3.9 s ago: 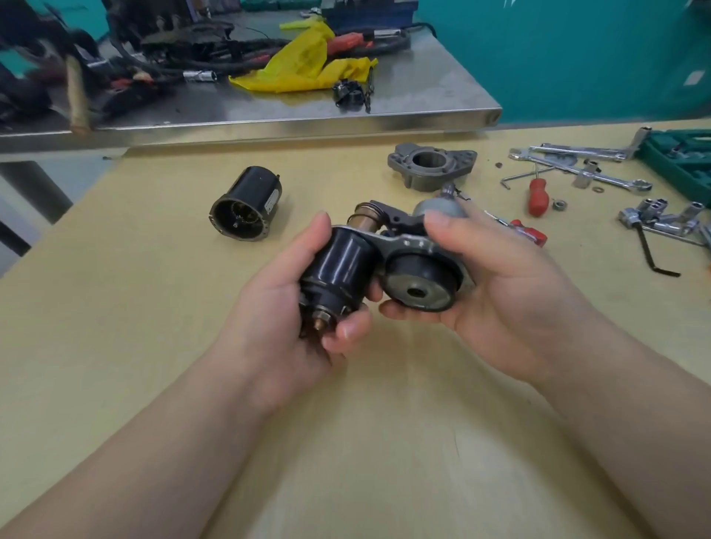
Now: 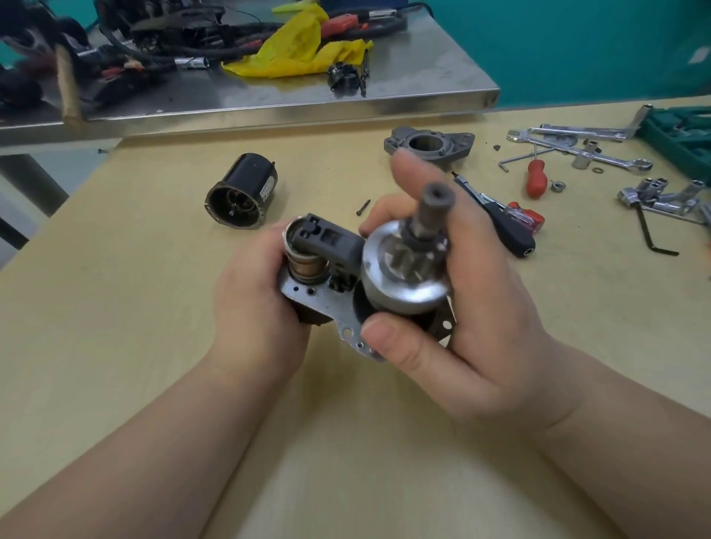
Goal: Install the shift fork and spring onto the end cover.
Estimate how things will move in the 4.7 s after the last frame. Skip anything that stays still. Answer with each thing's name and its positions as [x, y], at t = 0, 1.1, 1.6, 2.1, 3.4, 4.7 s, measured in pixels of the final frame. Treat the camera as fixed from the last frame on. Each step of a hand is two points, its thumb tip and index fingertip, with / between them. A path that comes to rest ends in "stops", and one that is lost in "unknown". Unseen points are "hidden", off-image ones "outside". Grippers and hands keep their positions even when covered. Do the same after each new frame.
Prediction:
starter motor drive assembly with solenoid: [361, 283] [330, 258] [342, 257] [342, 253] [362, 257] [360, 256]
small screw: hidden hidden [428, 235] hidden [378, 256] hidden
left hand: [316, 260]/[325, 257] [275, 228]/[284, 252] [287, 225]/[270, 246] [315, 233]/[303, 253] [312, 227]/[301, 250] [304, 228]/[301, 256]
right hand: [372, 300]/[396, 163] [449, 246]/[428, 248] [438, 233]/[418, 213] [364, 252]/[338, 240] [386, 245]/[373, 239] [516, 230]/[505, 209]

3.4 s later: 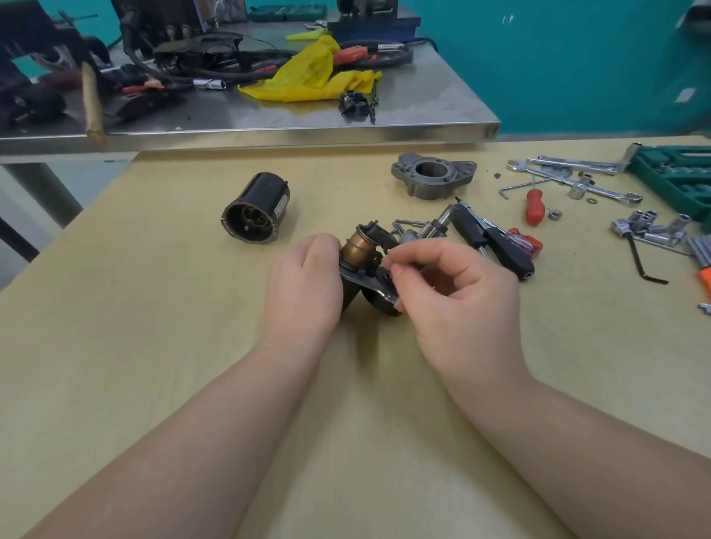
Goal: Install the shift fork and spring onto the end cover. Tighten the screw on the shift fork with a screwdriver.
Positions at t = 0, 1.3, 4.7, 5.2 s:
starter motor drive assembly with solenoid: [372, 275] [369, 273] [368, 298] [366, 304]
black-handled screwdriver: [499, 243] [490, 235] [448, 210] [453, 208]
left hand: [326, 245]/[314, 266] [319, 246]/[313, 272] [307, 263]/[324, 272] [333, 266]/[361, 282]
right hand: [397, 265]/[387, 259] [516, 254]/[505, 234] [448, 180]/[504, 139] [463, 180]/[530, 129]

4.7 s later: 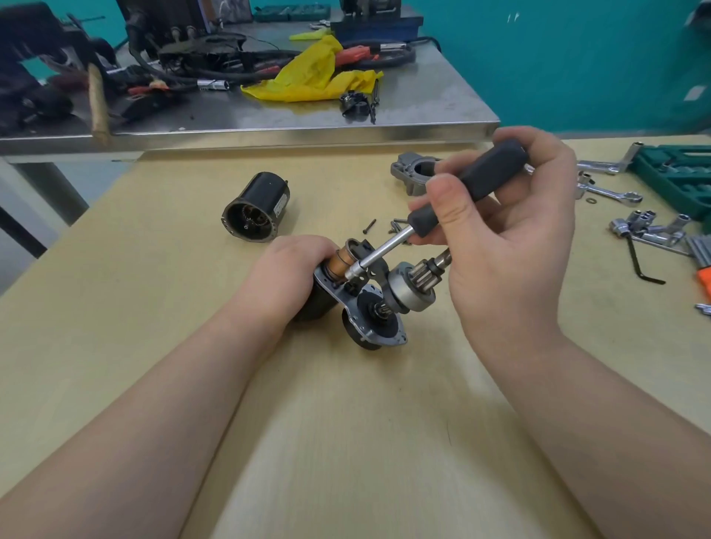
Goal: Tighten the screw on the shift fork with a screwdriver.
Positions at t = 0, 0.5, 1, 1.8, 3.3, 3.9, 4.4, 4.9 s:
starter motor drive assembly with solenoid: [364, 296] [361, 302] [364, 305] [372, 311] stops
black-handled screwdriver: [439, 209] [444, 208] [443, 211] [448, 222] [443, 217] [446, 221] [444, 222] [439, 217]
left hand: [304, 261]/[321, 270] [329, 264]/[357, 280] [353, 247]/[355, 277] [362, 227]/[356, 277] [347, 247]/[343, 272] [342, 251]/[330, 282] [318, 276]/[329, 281] [318, 278]/[330, 283]
right hand: [438, 180]/[493, 140] [453, 180]/[519, 130] [470, 189]/[515, 145] [465, 181]/[511, 155] [486, 190]/[506, 167] [475, 175]/[503, 151] [483, 172]/[499, 155] [484, 170]/[496, 143]

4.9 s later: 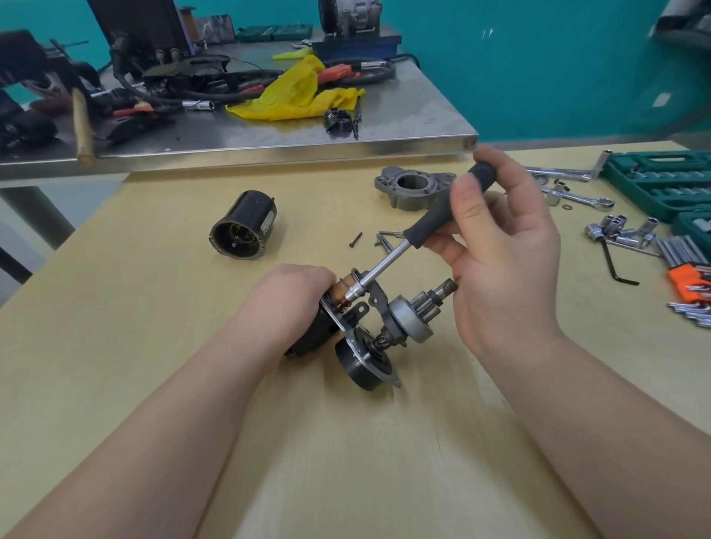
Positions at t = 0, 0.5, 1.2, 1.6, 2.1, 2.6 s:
right hand: [459, 186]/[469, 160] [474, 189]/[469, 157] [458, 183]/[470, 154] [453, 187]/[470, 155] [462, 183]/[467, 155] [470, 196]/[466, 153]

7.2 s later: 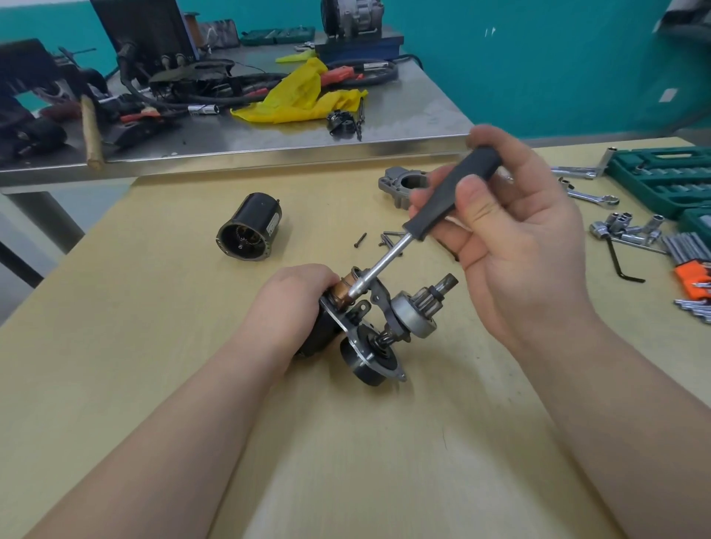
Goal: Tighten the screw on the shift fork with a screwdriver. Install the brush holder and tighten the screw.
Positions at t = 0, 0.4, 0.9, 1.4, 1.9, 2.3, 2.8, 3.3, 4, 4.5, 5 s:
starter motor drive assembly with solenoid: [364, 323] [377, 331] [370, 329] [368, 334] [383, 337] [372, 335] [370, 286] [388, 283] [380, 281] [345, 265] [290, 238]
black-handled screwdriver: [423, 222] [441, 229] [376, 273] stops
left hand: [309, 267]/[329, 281] [321, 239]/[352, 294] [318, 234]/[340, 287] [325, 236]/[336, 292] [339, 238]/[338, 295] [355, 262]/[314, 304] [315, 215]/[364, 261] [393, 288]/[368, 251] [397, 292]/[357, 255] [314, 241]/[313, 250] [258, 235]/[262, 223]
right hand: [463, 186]/[470, 143] [432, 238]/[441, 210] [402, 274]/[382, 252] [361, 302]/[344, 266] [366, 299]/[346, 299] [358, 283]/[353, 302] [397, 234]/[387, 227] [414, 228]/[396, 241] [394, 266]/[388, 244] [445, 213]/[438, 207] [384, 237]/[379, 232]

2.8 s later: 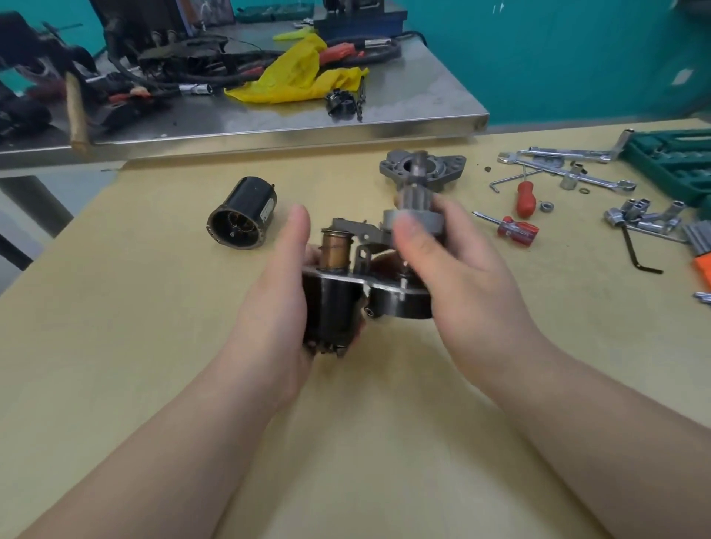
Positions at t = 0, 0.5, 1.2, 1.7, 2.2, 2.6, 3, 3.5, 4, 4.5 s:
starter motor drive assembly with solenoid: [369, 278] [389, 275] [380, 273] [341, 254] [283, 225] [291, 226] [287, 226] [292, 229] [289, 230] [332, 270]
left hand: [309, 200]/[363, 250] [394, 280]/[367, 239] [398, 285]/[355, 243] [307, 228]/[306, 238] [248, 221]/[252, 209] [255, 214]/[262, 213] [253, 219]/[259, 213] [262, 221]/[267, 212] [259, 223]/[265, 215] [300, 237]/[303, 250]
right hand: [399, 220]/[388, 213] [418, 213]/[398, 228] [395, 256]/[388, 232] [451, 197]/[443, 191] [385, 224]/[379, 219] [426, 193]/[411, 195] [409, 214]/[403, 218] [410, 226]/[415, 225] [405, 210]/[411, 214] [441, 223]/[436, 225]

